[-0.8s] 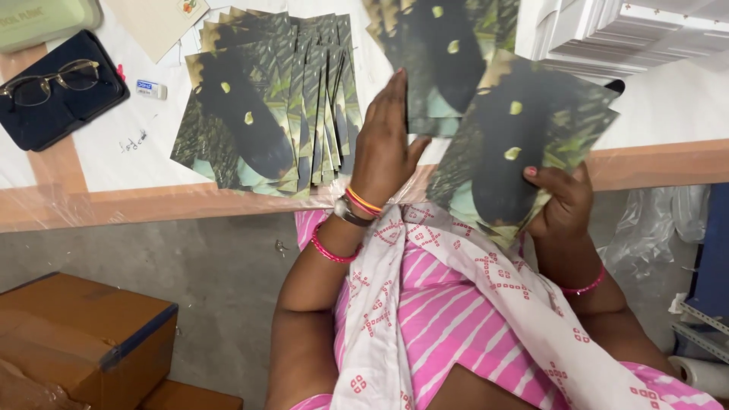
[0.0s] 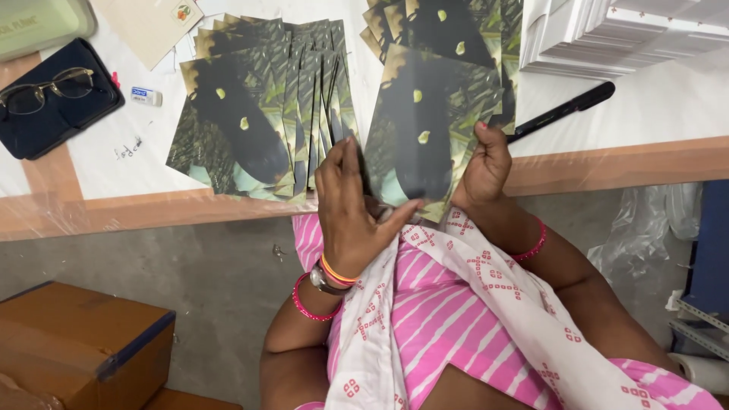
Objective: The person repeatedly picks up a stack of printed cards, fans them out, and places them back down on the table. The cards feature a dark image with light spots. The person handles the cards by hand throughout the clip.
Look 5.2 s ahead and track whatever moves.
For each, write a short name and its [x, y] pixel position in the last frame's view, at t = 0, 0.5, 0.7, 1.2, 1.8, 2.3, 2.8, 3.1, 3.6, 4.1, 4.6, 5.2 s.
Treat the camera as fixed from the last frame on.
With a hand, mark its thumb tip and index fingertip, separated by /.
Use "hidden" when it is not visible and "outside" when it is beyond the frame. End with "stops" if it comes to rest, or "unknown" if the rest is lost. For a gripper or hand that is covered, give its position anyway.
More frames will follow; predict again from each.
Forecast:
stack of dark printed cards: [435, 134] [436, 124] [440, 125] [445, 129] [450, 137] [446, 133] [454, 130] [460, 132] [458, 131] [463, 125] [461, 136] [461, 125]
single dark printed postcard: hidden hidden [429, 119] [425, 123] [419, 124] [376, 127] [308, 100] [396, 127] [398, 143] [402, 158] [394, 162] [394, 152]
left hand: [420, 202]/[356, 137] [431, 199]/[366, 126] [425, 195]/[362, 121] [425, 203]/[365, 118] [414, 206]/[365, 120] [358, 209]/[354, 128] [292, 170]/[293, 149] [418, 209]/[388, 162] [347, 147]/[346, 169] [377, 176]/[350, 158] [394, 150]/[334, 130] [360, 181]/[341, 153]
right hand: [480, 124]/[452, 107] [476, 135]/[453, 120] [462, 152]/[443, 123] [446, 179]/[437, 130] [431, 183]/[428, 127] [451, 160]/[446, 120] [458, 150]/[460, 110] [454, 147]/[447, 118] [442, 156]/[448, 113] [445, 159]/[453, 116] [434, 173]/[439, 132] [447, 152]/[449, 110]

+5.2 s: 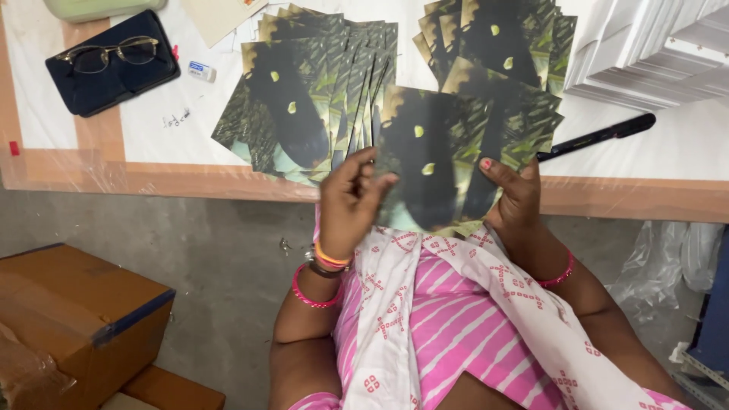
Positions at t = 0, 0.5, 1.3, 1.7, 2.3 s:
stack of dark printed cards: [499, 139] [471, 145] [455, 139] stops
single dark printed postcard: [428, 157] [291, 109] [299, 104] stops
left hand: [392, 180]/[376, 151] [267, 128]/[242, 102] [451, 219]/[384, 138] [440, 227]/[377, 134] [439, 232]/[384, 133]
right hand: [482, 163]/[489, 124] [514, 149]/[488, 118] [498, 148]/[471, 133] [467, 178]/[464, 140] [462, 185]/[460, 146]

